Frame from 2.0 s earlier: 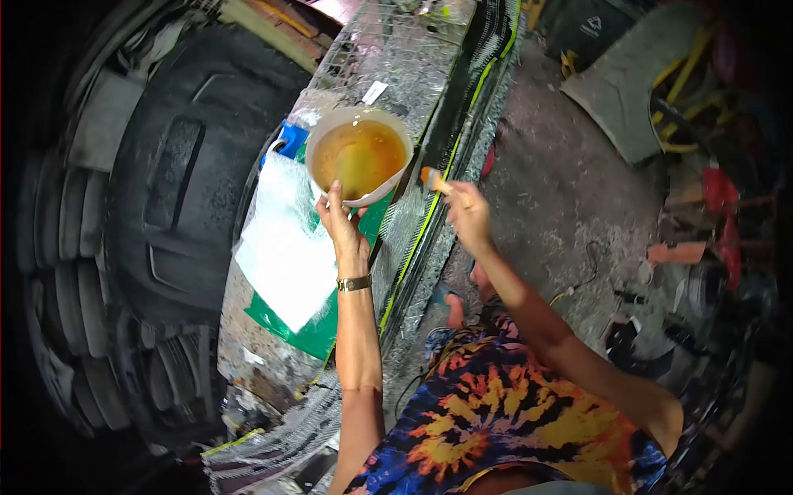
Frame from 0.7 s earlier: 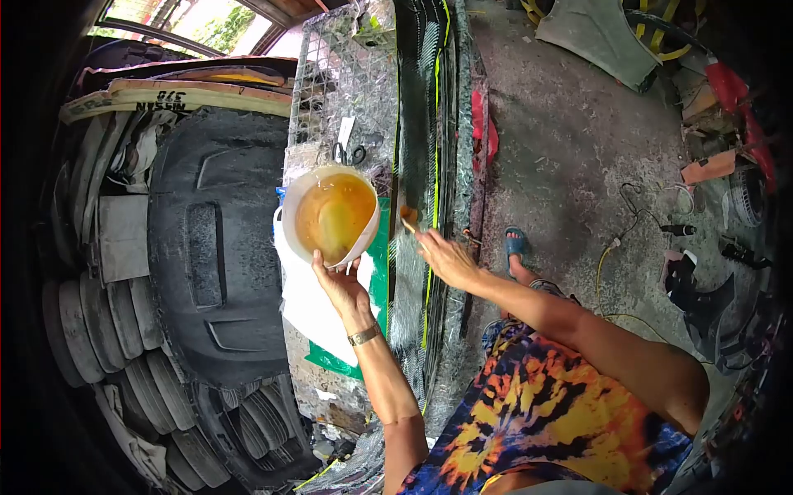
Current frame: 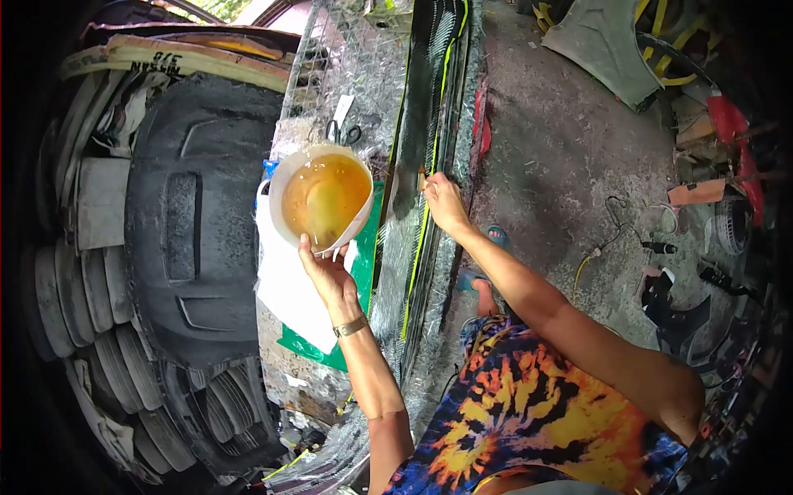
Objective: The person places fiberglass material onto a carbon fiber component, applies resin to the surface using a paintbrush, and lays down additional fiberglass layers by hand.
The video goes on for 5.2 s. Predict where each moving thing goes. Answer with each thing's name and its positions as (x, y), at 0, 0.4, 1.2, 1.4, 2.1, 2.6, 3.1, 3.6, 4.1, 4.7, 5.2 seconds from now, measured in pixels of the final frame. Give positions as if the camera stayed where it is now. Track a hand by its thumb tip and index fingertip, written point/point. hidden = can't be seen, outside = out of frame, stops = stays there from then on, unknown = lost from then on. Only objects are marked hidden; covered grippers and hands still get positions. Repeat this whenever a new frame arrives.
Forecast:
translucent plastic resin tub: (321, 198) (319, 202) (318, 200) (317, 195) (311, 179) (314, 167) (318, 170) (302, 202) (301, 257) (327, 267) (335, 262)
wooden-handled paintbrush: (425, 184) (415, 227) (421, 209) (428, 164) (431, 109) (438, 74) (436, 85) (424, 162) (410, 242) (360, 267) (422, 230)
left hand: (302, 238)/(308, 227) (301, 242)/(307, 235) (298, 243)/(305, 230) (297, 241)/(304, 229) (294, 224)/(298, 218) (297, 214)/(300, 208) (303, 215)/(304, 228) (291, 248)/(298, 241) (291, 294)/(298, 280) (313, 302)/(315, 291) (319, 298)/(322, 288)
right hand: (428, 186)/(430, 180) (420, 240)/(421, 232) (423, 200)/(425, 207) (428, 152)/(432, 157) (430, 89)/(434, 93) (439, 51)/(442, 55) (439, 81)/(438, 81) (425, 157)/(428, 155) (412, 237)/(414, 234) (365, 268)/(361, 256) (452, 223)/(438, 222)

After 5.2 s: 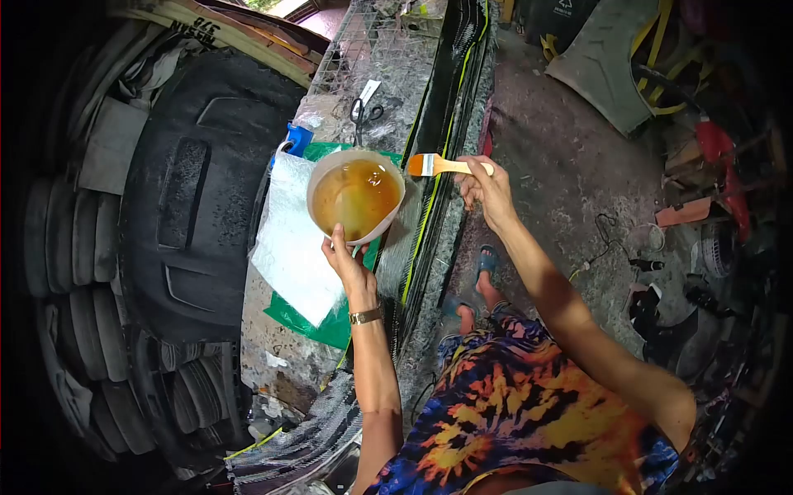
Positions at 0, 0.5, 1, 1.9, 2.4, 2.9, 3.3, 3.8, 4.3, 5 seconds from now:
translucent plastic resin tub: (356, 197) (348, 203) (348, 210) (345, 216) (342, 219) (344, 213) (345, 216) (343, 238) (359, 232) (331, 256)
wooden-handled paintbrush: (446, 166) (418, 209) (428, 211) (438, 195) (439, 185) (444, 178) (437, 196) (435, 196) (415, 201) (417, 230)
left hand: (335, 226)/(335, 228) (328, 235)/(327, 236) (328, 243)/(326, 242) (328, 250)/(327, 251) (325, 253)/(324, 246) (325, 248)/(325, 242) (329, 250)/(330, 246) (326, 274)/(324, 270) (346, 264)/(339, 266) (318, 291)/(318, 289)
right hand: (473, 159)/(460, 161) (435, 227)/(432, 214) (444, 224)/(442, 215) (453, 195)/(447, 192) (445, 198)/(446, 188) (444, 190)/(446, 182) (445, 209)/(446, 200) (453, 203)/(448, 196) (436, 184)/(427, 191) (435, 242)/(432, 232)

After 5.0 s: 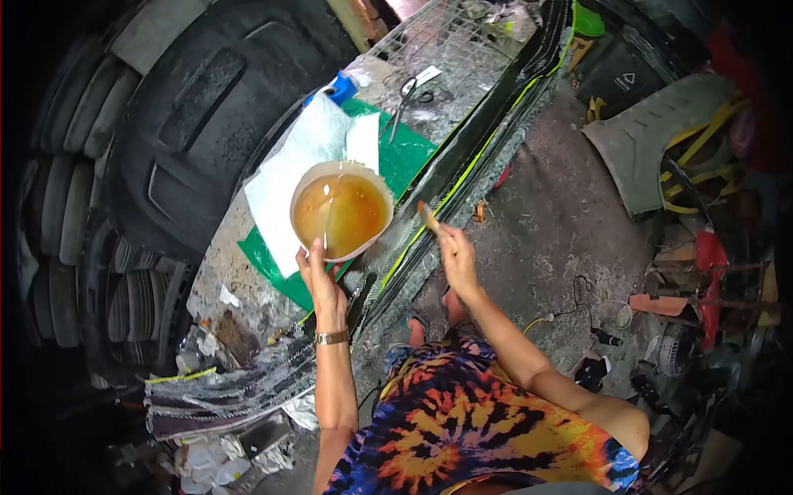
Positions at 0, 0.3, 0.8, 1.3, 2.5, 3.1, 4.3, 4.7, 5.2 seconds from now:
translucent plastic resin tub: (341, 210) (344, 209) (343, 207) (341, 213) (320, 221) (320, 221) (342, 222) (319, 229) (306, 236)
wooden-handled paintbrush: (430, 219) (432, 190) (420, 213) (435, 216) (397, 253) (380, 275) (400, 221) (408, 247) (399, 255)
left hand: (315, 240)/(312, 240) (317, 238)/(315, 236) (315, 235)/(313, 235) (315, 242)/(308, 241) (297, 250)/(294, 248) (295, 250)/(295, 248) (321, 251)/(315, 249) (298, 258)/(294, 256) (284, 268)/(287, 265)
right hand: (443, 237)/(443, 227) (436, 212)/(438, 201) (424, 232)/(427, 221) (456, 228)/(449, 217) (412, 274)/(411, 262) (394, 297)/(392, 285) (421, 209)/(410, 214) (421, 255)/(416, 250) (404, 274)/(404, 262)

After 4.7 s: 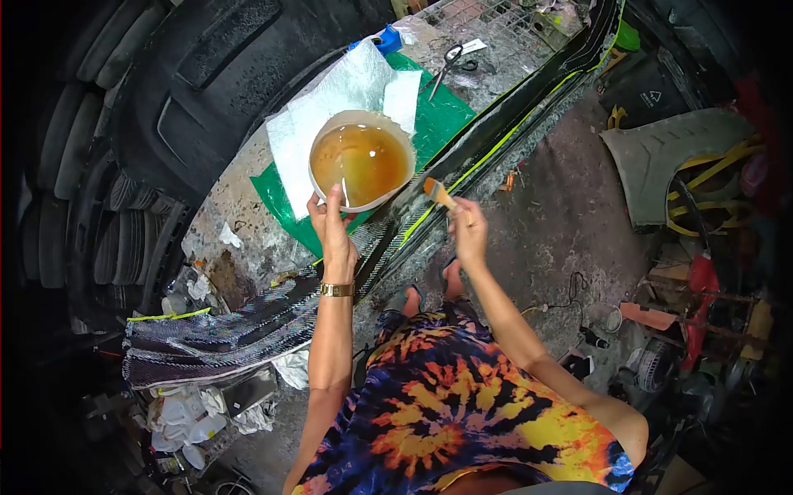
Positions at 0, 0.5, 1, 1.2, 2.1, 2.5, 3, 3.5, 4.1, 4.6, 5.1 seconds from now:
wooden-handled paintbrush: (445, 198) (436, 204) (430, 204) (398, 216) (408, 210) (418, 208) (463, 177) (481, 179) (448, 203) (438, 201) (438, 196)
left hand: (336, 185)/(325, 188) (319, 194)/(318, 195) (322, 192)/(320, 192) (323, 193)/(316, 191) (320, 189)/(312, 180) (323, 188)/(315, 180) (340, 190)/(331, 184) (344, 187)/(337, 184) (319, 194)/(317, 190) stops
right hand: (458, 207)/(452, 203) (439, 224)/(440, 212) (433, 231)/(436, 217) (405, 243)/(408, 226) (405, 246)/(412, 226) (416, 240)/(421, 223) (474, 187)/(467, 175) (507, 185)/(495, 181) (449, 231)/(454, 212) (444, 228)/(445, 208) (440, 224)/(444, 205)

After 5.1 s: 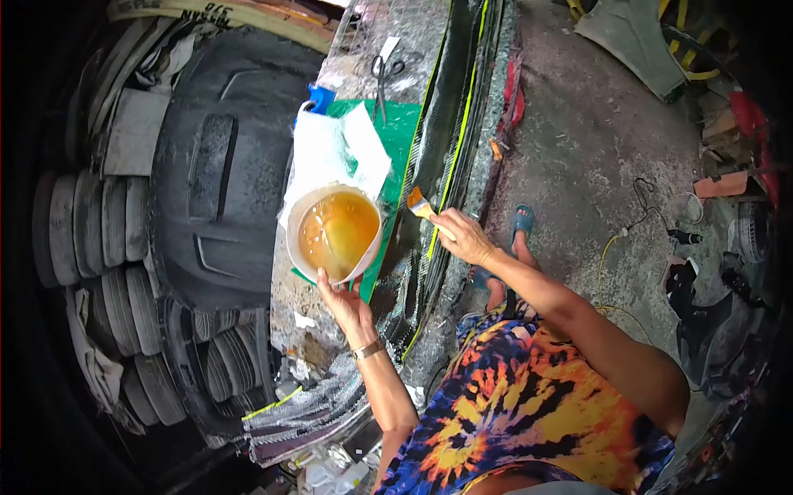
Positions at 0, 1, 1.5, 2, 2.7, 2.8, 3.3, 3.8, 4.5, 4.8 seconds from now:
wooden-handled paintbrush: (426, 212) (439, 197) (456, 156) (442, 193) (443, 185) (437, 201) (425, 250) (403, 258) (402, 262) (414, 228)
right hand: (443, 234)/(435, 217) (452, 214)/(447, 197) (465, 161)/(463, 157) (444, 196)/(445, 191) (450, 192)/(447, 184) (443, 206)/(443, 199) (429, 248)/(427, 244) (413, 268)/(412, 255) (423, 277)/(413, 262) (427, 248)/(422, 235)

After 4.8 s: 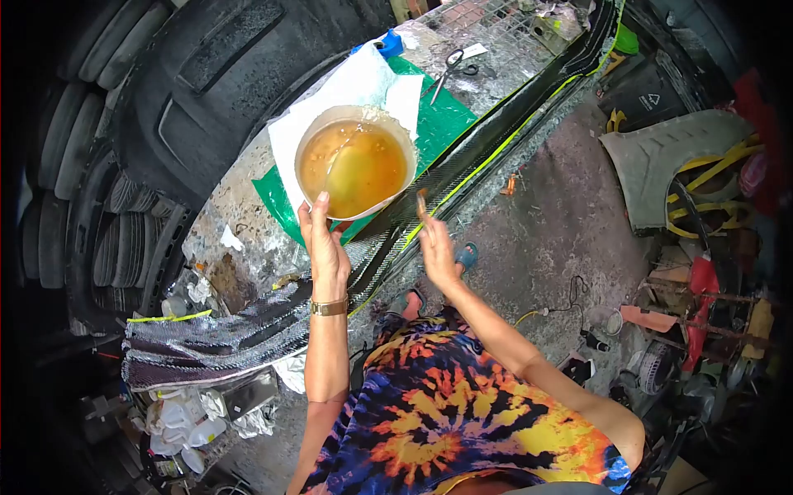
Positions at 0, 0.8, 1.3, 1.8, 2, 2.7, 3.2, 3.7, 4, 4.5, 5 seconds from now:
translucent plastic resin tub: (356, 162) (355, 162) (353, 164) (358, 158) (372, 152) (357, 154) (351, 154) (345, 155) (342, 158) (345, 156) (352, 144)
wooden-handled paintbrush: (423, 208) (403, 230) (399, 225) (470, 168) (438, 198) (493, 154) (472, 180) (443, 205) (424, 221) (504, 156) (476, 166)
left hand: (320, 196)/(320, 190) (318, 195)/(318, 188) (319, 199)/(316, 190) (327, 189)/(319, 177) (341, 179)/(335, 170) (319, 187)/(317, 179) (317, 191)/(312, 184) (311, 192)/(311, 183) (308, 196)/(308, 188) (309, 193)/(309, 181) (322, 179)/(315, 168)
right hand: (425, 232)/(425, 217) (417, 251)/(414, 236) (408, 253)/(406, 235) (466, 189)/(470, 177) (443, 223)/(447, 206) (497, 155)/(497, 154) (477, 182)/(473, 178) (451, 207)/(445, 205) (434, 224)/(430, 221) (502, 167)/(504, 160) (477, 190)/(480, 176)

